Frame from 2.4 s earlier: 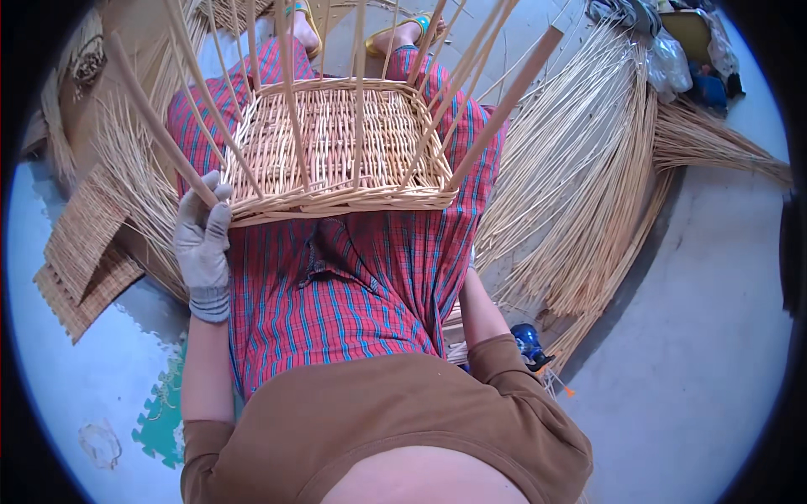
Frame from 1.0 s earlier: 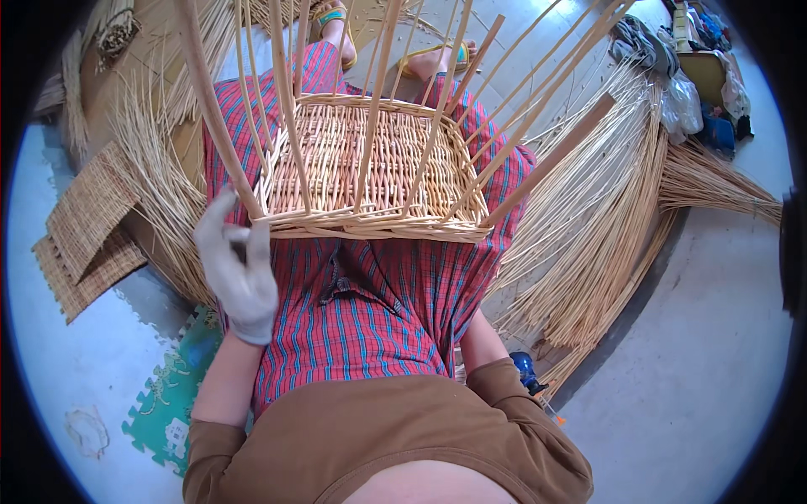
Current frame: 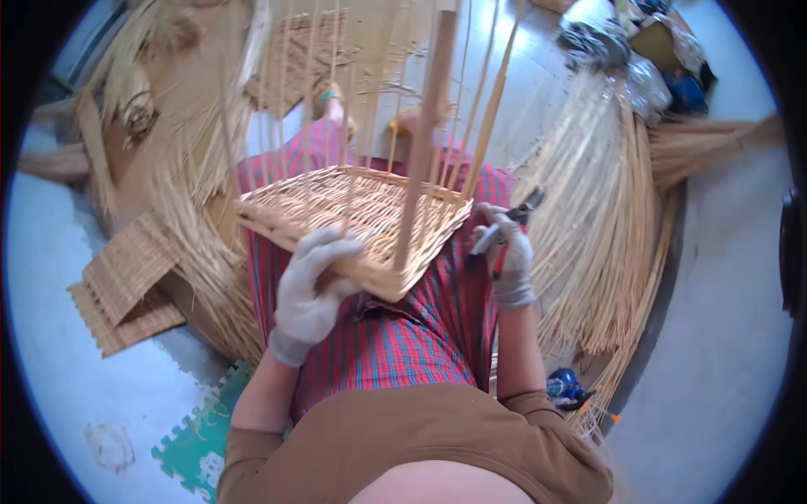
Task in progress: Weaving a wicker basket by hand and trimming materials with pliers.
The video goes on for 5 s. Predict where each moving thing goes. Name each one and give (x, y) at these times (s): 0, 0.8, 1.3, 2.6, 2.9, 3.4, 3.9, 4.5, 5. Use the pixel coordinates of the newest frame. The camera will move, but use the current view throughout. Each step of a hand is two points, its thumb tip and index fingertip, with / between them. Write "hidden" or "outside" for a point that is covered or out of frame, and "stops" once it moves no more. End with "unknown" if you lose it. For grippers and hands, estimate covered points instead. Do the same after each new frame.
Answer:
unfinished wicker basket with upright stakes: (356, 220) (385, 201) (407, 198) hidden hidden hidden hidden (386, 191) (386, 191)
red-handled cutting pliers: (514, 224) (509, 255) (530, 228) hidden hidden hidden hidden (448, 241) (245, 237)
white marker with black cap: (487, 238) (473, 261) (500, 257) hidden hidden hidden hidden hidden hidden
single wicker strand: hidden hidden hidden hidden hidden (245, 179) (260, 163) (244, 188) (210, 199)
left hand: (351, 285)/(355, 247) (317, 229)/(313, 221) (330, 226)/(305, 198) (244, 222)/(229, 216) (224, 210)/(207, 210) (253, 210)/(257, 212) (275, 216)/(277, 215) (256, 237)/(262, 236) (220, 230)/(223, 236)
right hand: (501, 216)/(488, 211) (485, 257)/(484, 233) (512, 230)/(508, 223) unknown

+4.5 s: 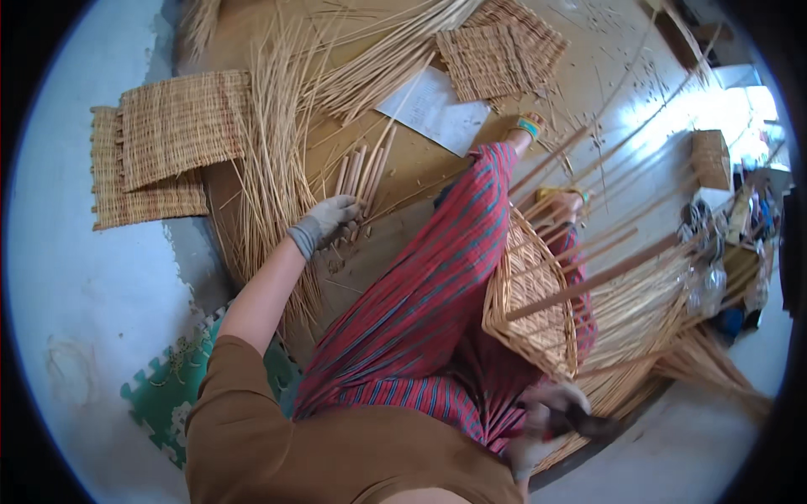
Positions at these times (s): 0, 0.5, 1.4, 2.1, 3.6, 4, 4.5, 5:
red-handled cutting pliers: (583, 423) (351, 202) (367, 222) (507, 379) (550, 383) (550, 383) (552, 382) (547, 394)
single wicker strand: (380, 145) (346, 140) (286, 183) (494, 383) (569, 338) hidden hidden hidden
left hand: (359, 205)/(364, 206) (336, 183)/(334, 192) (288, 187)/(293, 174) (503, 390)/(503, 377) (563, 351)/(558, 346) (565, 352)/(565, 340) (564, 351)/(572, 342) (557, 359)/(577, 338)
right hand: (542, 407)/(556, 390) (330, 199)/(351, 204) (339, 243)/(351, 241) (485, 399)/(502, 374) (541, 379)/(540, 372) (544, 379)/(542, 371) (544, 380)/(542, 369) (524, 394)/(544, 384)

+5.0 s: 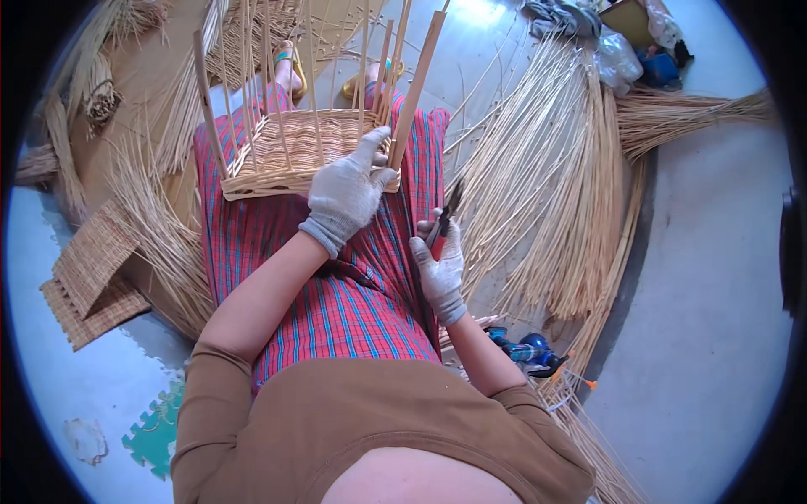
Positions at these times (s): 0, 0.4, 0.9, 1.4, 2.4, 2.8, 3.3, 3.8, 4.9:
red-handled cutting pliers: (446, 220) (448, 198) (427, 184) (423, 145) (475, 141) (447, 120) (435, 79) (429, 87) (429, 94)
white marker with black cap: (432, 234) hidden hidden hidden hidden (425, 137) (416, 99) (412, 107) (411, 116)
left hand: (389, 173)/(384, 137) (403, 154)/(394, 149) (402, 162)/(393, 159) (402, 164)/(390, 164) (393, 155)/(383, 148) (386, 170)/(380, 162) (364, 151)/(370, 130) (378, 152)/(386, 147) (370, 157)/(375, 138)
right hand: (417, 237)/(434, 214) (427, 228)/(449, 205) (425, 203)/(453, 200) (410, 184)/(444, 190) (424, 146)/(432, 140) (397, 137)/(406, 128) (389, 98)/(394, 97) (379, 112)/(391, 106) (390, 117)/(387, 108)

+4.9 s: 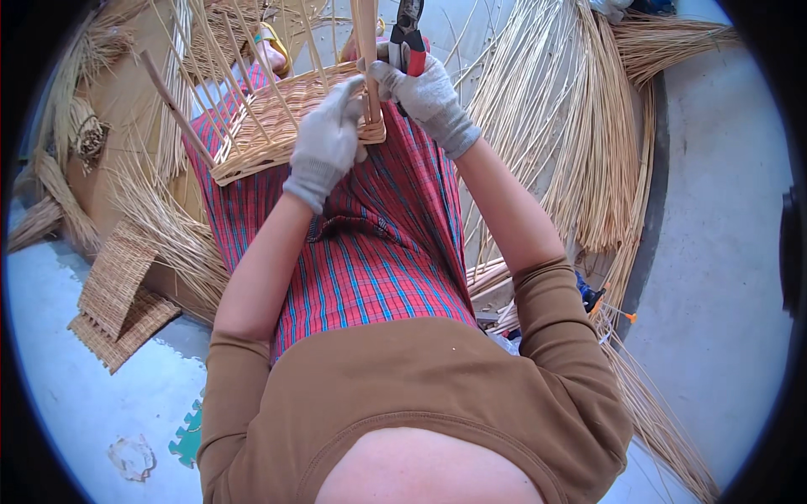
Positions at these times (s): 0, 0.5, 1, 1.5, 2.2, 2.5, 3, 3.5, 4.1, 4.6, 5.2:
unfinished wicker basket with upright stakes: (290, 123) (296, 122) (300, 114) (326, 110) (306, 142) (321, 119) (322, 117) (326, 115) (313, 125) (331, 105) (320, 121)
red-handled cutting pliers: (409, 33) (422, 49) hidden hidden hidden hidden hidden hidden (450, 204) stops
white marker with black cap: (395, 58) (398, 74) hidden hidden hidden hidden hidden hidden (451, 224) stops
left hand: (361, 106)/(363, 87) (337, 146)/(325, 103) (213, 169)/(215, 152) (261, 188)/(256, 154) (353, 254)/(358, 194) (307, 207)/(310, 182) (240, 184)/(226, 164) (240, 186)/(234, 171) (224, 181)/(211, 167) (305, 167)/(292, 134) (296, 159)/(295, 122)
right hand: (373, 63)/(368, 55) (393, 71)/(388, 61) (439, 175)/(439, 178) (434, 181)/(437, 178) (354, 219)/(386, 140) (406, 128)/(405, 123) (408, 131)/(407, 123) (408, 136)/(407, 128) (382, 120)/(391, 99) (362, 131)/(373, 113) (444, 222)/(445, 220)

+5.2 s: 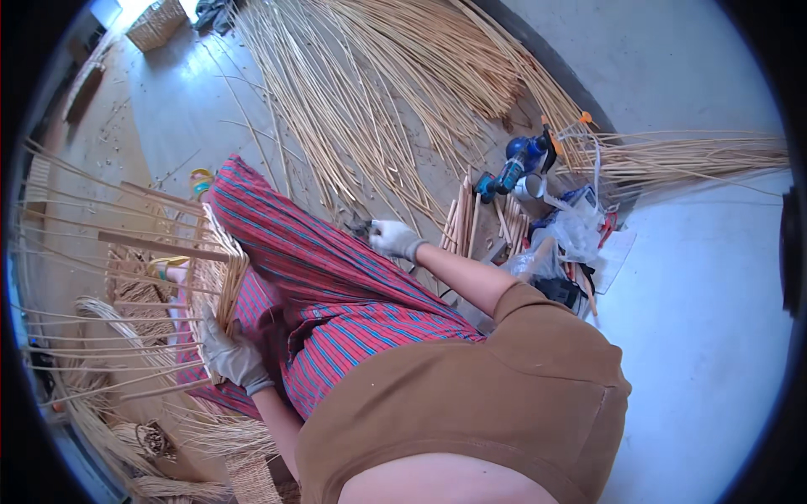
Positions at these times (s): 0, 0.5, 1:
unfinished wicker basket with upright stakes: (214, 290) (223, 261) (180, 189)
left hand: (230, 321)/(202, 307) (218, 300)/(203, 270) (153, 244)/(141, 210)
right hand: (367, 239)/(370, 236) (383, 261)/(382, 257) (406, 220)/(407, 220)

